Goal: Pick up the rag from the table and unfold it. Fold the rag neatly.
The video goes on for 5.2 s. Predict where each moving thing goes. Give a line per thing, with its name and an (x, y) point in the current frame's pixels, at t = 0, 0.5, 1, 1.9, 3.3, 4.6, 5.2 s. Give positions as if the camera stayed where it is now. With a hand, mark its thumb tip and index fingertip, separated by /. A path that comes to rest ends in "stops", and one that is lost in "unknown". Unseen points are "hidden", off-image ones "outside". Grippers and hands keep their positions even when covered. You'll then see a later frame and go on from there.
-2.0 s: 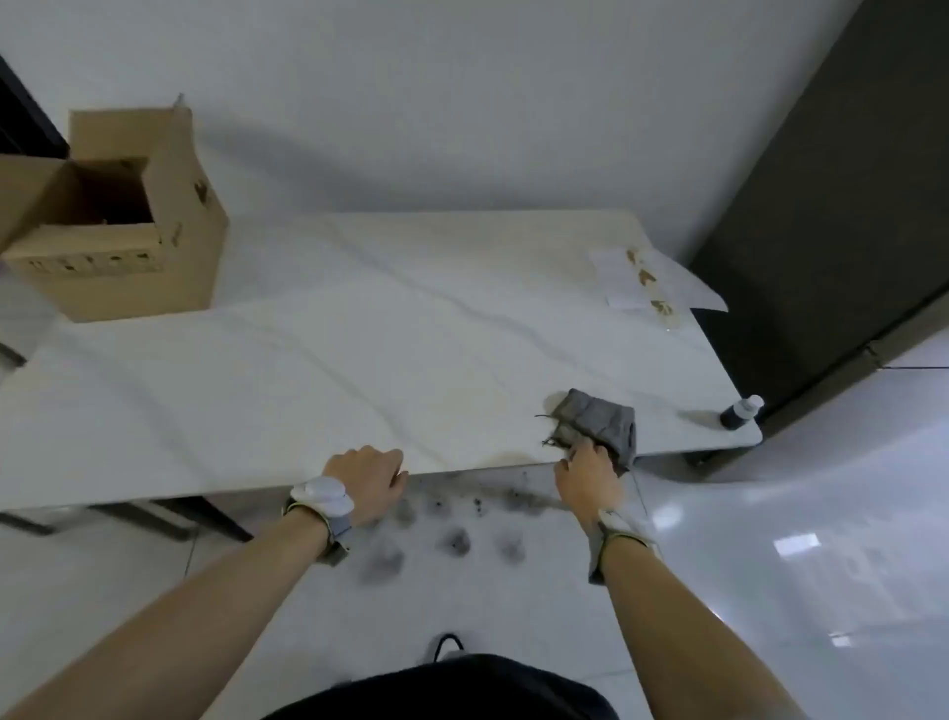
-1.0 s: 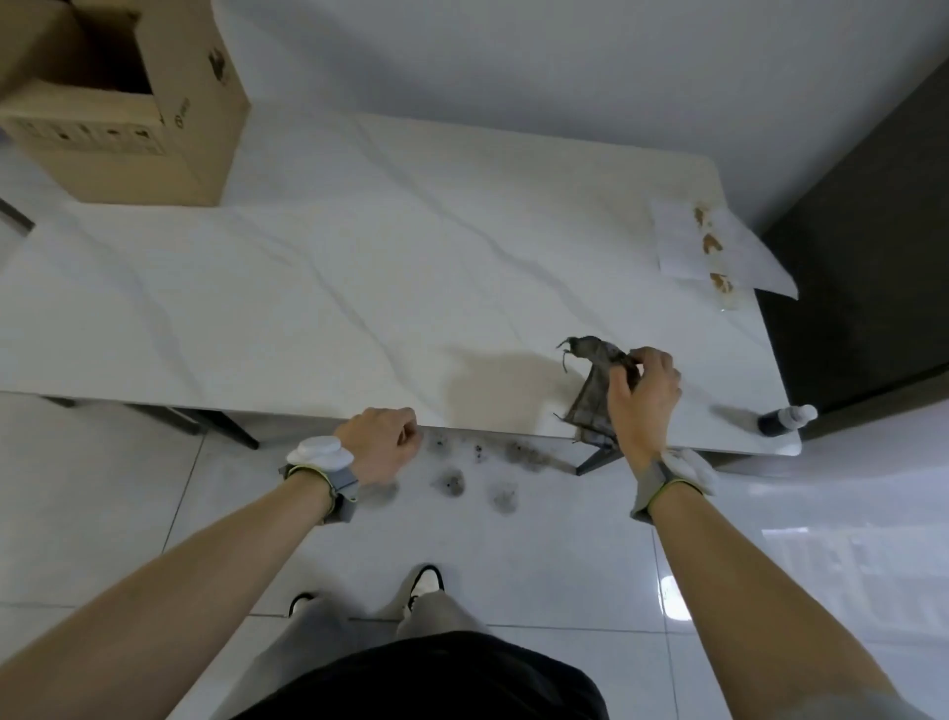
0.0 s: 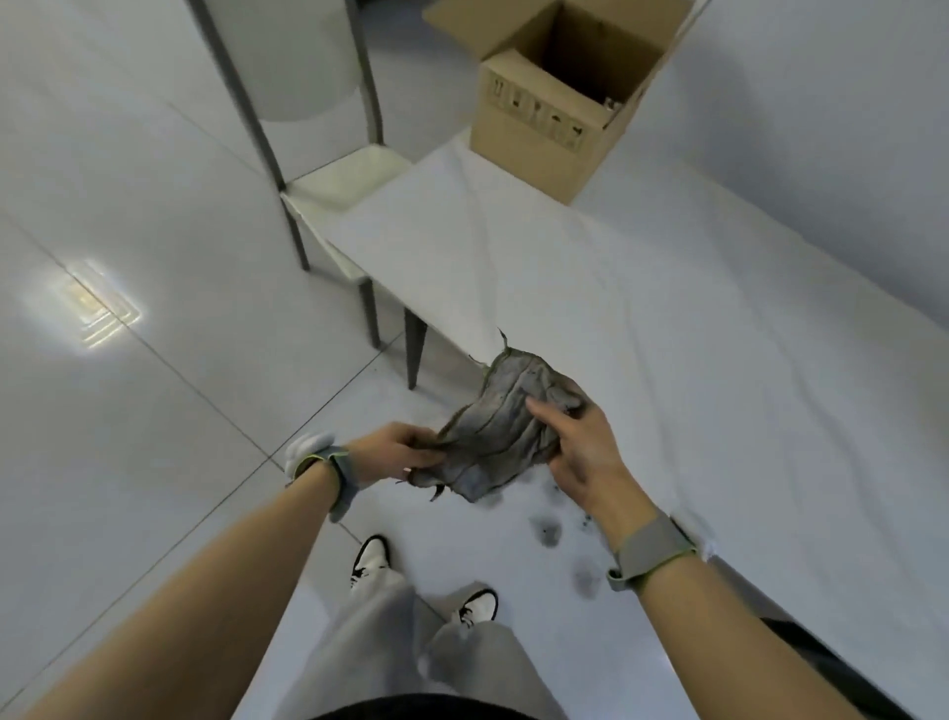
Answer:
gray rag: (497, 426) (390, 464) (410, 510) (410, 462) (410, 471) (453, 496) (450, 498)
left hand: (446, 461)/(445, 461) (344, 440)/(346, 440) (379, 481)/(376, 485) (388, 445)/(387, 446) (377, 458)/(368, 448) (428, 512)/(433, 472) (429, 461)/(427, 454)
right hand: (525, 406)/(529, 382) (451, 460)/(458, 446) (452, 505)/(454, 503) (438, 445)/(441, 443) (441, 453)/(444, 442) (480, 497)/(483, 490) (451, 498)/(445, 490)

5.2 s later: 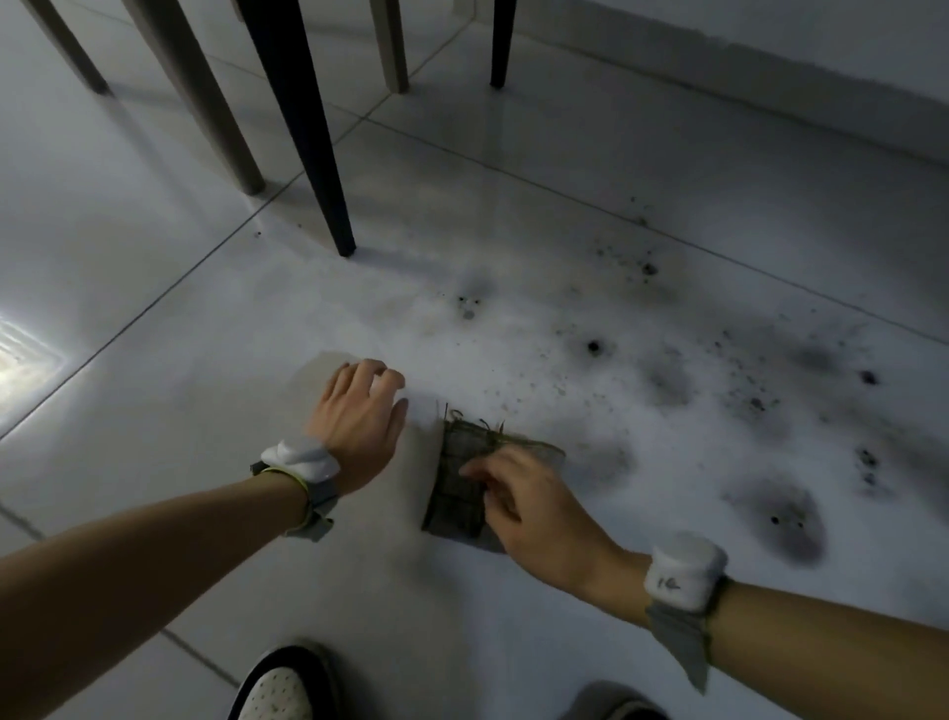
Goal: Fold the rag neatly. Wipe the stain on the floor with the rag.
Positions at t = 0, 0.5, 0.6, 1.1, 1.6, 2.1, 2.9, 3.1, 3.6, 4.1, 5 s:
gray rag: (482, 487) (493, 489) (492, 492) (470, 494) (470, 477) (641, 350) (718, 423) (647, 419) (556, 486) (768, 514) (933, 559)
left hand: (401, 402)/(395, 389) (461, 468)/(452, 467) (462, 483)/(453, 478) (417, 439)/(420, 442) (426, 432)/(420, 424) (531, 444)/(512, 394) (547, 467)/(516, 447) (570, 451)/(533, 441) (578, 437)/(566, 400) (691, 498)/(678, 420) (725, 499)/(677, 423)
right hand: (486, 488)/(464, 468) (503, 472)/(515, 428) (502, 471)/(511, 427) (451, 459)/(453, 426) (455, 510)/(438, 464) (618, 358)/(624, 323) (686, 416)/(709, 386) (613, 422)/(627, 383) (520, 508)/(519, 462) (728, 521)/(749, 476) (892, 523)/(939, 515)

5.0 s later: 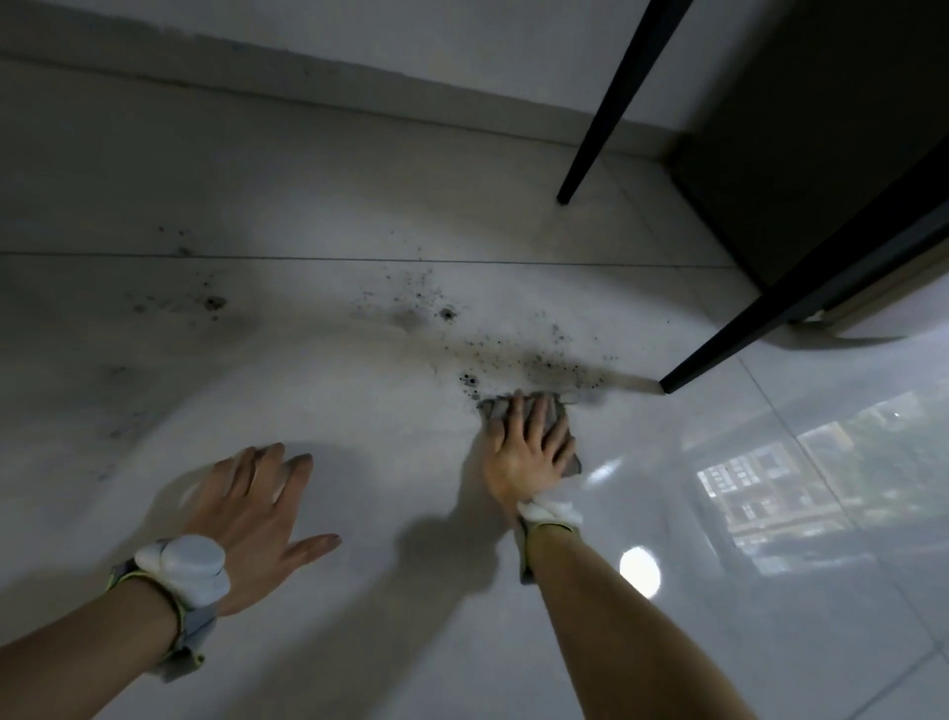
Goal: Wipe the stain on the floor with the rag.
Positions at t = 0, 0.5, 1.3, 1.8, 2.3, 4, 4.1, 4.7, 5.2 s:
gray rag: (529, 430) (374, 396) (628, 404) (449, 317) (304, 330) (153, 325) (217, 298) (400, 326) (11, 408)
left hand: (339, 523)/(302, 455) (362, 463)/(324, 427) (395, 497)/(384, 394) (398, 502)/(398, 398) (397, 502)/(388, 400) unknown
right hand: (498, 422)/(521, 396) (346, 425)/(348, 380) (607, 399)/(629, 390) (420, 315)/(434, 296) (289, 354)/(277, 315) (137, 357)/(111, 314) (194, 316)/(187, 276) (364, 324)/(390, 299) outside

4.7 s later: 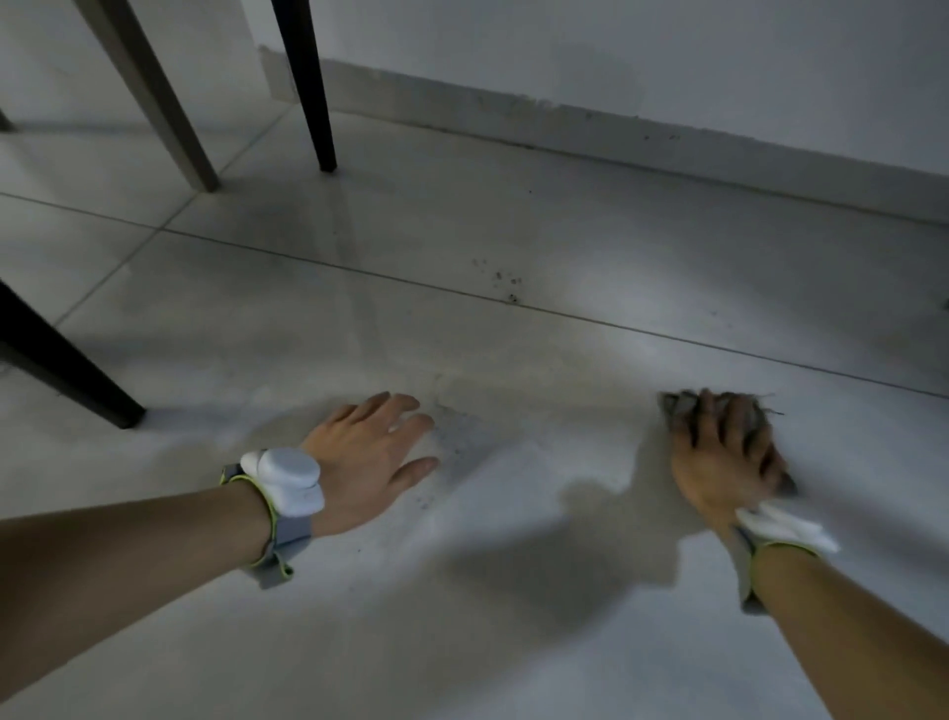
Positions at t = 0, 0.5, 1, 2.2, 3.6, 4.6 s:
gray rag: (724, 434) (376, 413) (213, 522) (516, 649) (426, 674) outside
left hand: (434, 457)/(431, 419) (258, 445)/(247, 427) (209, 459)/(196, 441) (399, 693)/(398, 619) (277, 647)/(255, 651) (297, 676)/(289, 661)
right hand: (684, 420)/(711, 395) (327, 438)/(341, 395) (139, 593)/(147, 530) (441, 711)/(470, 609) (471, 691)/(458, 625) outside/(921, 706)

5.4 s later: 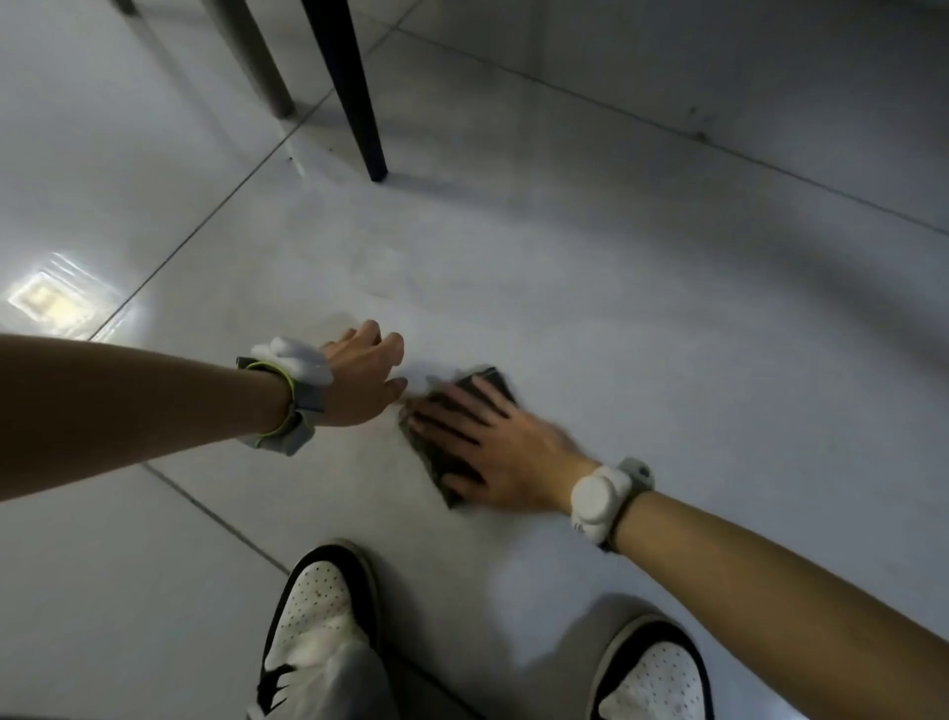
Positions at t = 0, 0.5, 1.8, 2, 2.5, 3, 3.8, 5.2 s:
gray rag: (460, 430) (722, 346) (737, 240) (779, 287) (422, 337) (516, 219) (733, 135) (592, 60)
left hand: (403, 379)/(392, 358) (435, 385)/(425, 304) (418, 263)/(390, 236) (419, 255)/(390, 231) (426, 257)/(404, 238) (494, 225)/(461, 199) (581, 248)/(567, 156) (584, 258)/(583, 147)
right hand: (451, 473)/(427, 416) (678, 349)/(711, 310) (694, 234)/(738, 215) (734, 275)/(777, 267) (395, 366)/(386, 318) (487, 242)/(485, 197) (697, 138)/(726, 105) (562, 71)/(576, 46)

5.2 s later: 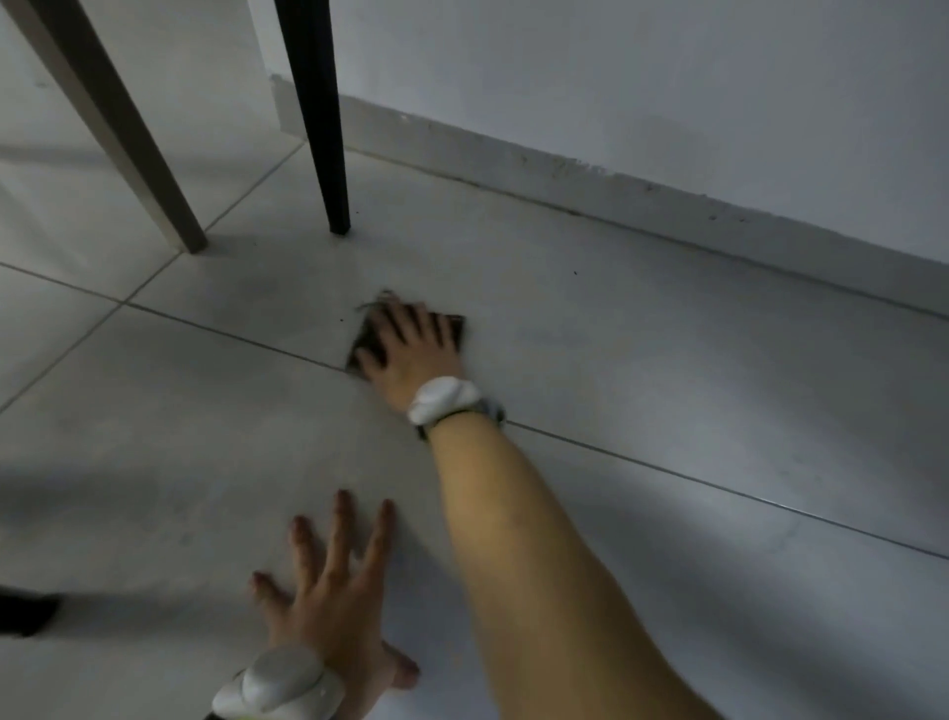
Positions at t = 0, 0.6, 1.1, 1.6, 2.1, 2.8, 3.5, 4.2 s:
gray rag: (403, 337) (845, 493) (773, 522) (454, 555) (869, 673) outside outside outside
left hand: (431, 680)/(400, 500) (414, 656)/(380, 495) (417, 658)/(389, 493) (404, 643)/(387, 531) outside/(457, 649) outside/(432, 718) outside outside
right hand: (365, 358)/(381, 318) (801, 470)/(831, 455) (727, 518)/(745, 476) (408, 594)/(413, 517) (808, 662)/(828, 597) outside/(570, 688) outside outside

